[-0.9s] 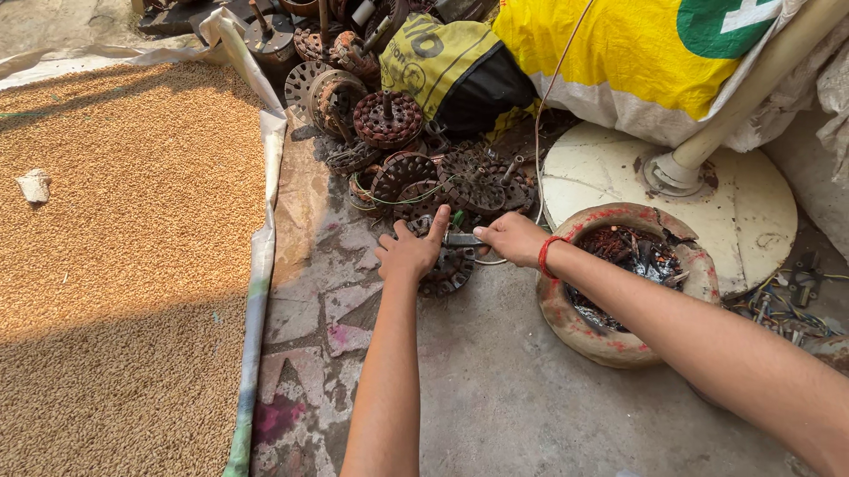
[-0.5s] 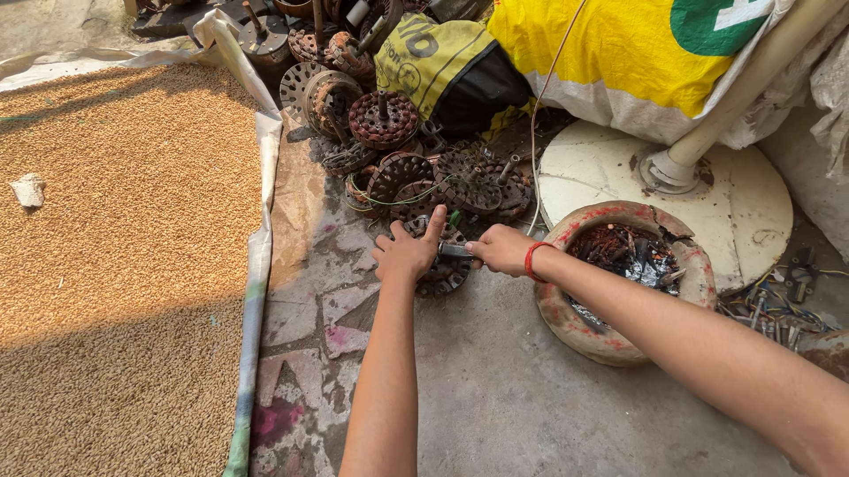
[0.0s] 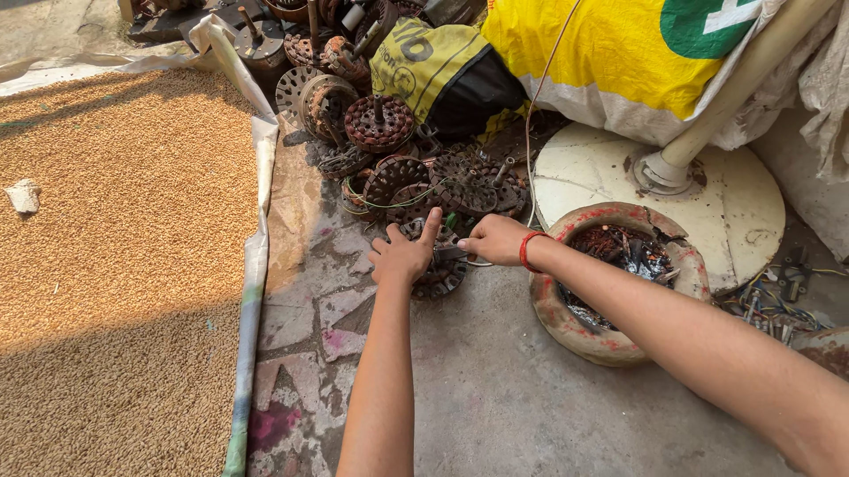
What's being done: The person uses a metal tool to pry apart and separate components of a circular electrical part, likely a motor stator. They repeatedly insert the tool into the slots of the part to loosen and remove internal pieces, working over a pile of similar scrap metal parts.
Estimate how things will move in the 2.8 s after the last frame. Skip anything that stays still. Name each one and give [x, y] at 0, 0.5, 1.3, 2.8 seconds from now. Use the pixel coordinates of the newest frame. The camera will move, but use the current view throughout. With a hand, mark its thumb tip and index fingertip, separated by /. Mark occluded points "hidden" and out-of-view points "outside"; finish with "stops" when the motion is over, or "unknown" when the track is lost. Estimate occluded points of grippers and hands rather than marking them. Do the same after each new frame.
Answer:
flat metal prying tool: [455, 250] [480, 227] hidden hidden
left hand: [441, 214]/[390, 227] [439, 213]/[390, 226] [436, 215]/[389, 229] [413, 242]/[398, 239]
right hand: [459, 241]/[471, 257] [485, 221]/[501, 238] [465, 290]/[439, 254] [445, 267]/[461, 264]

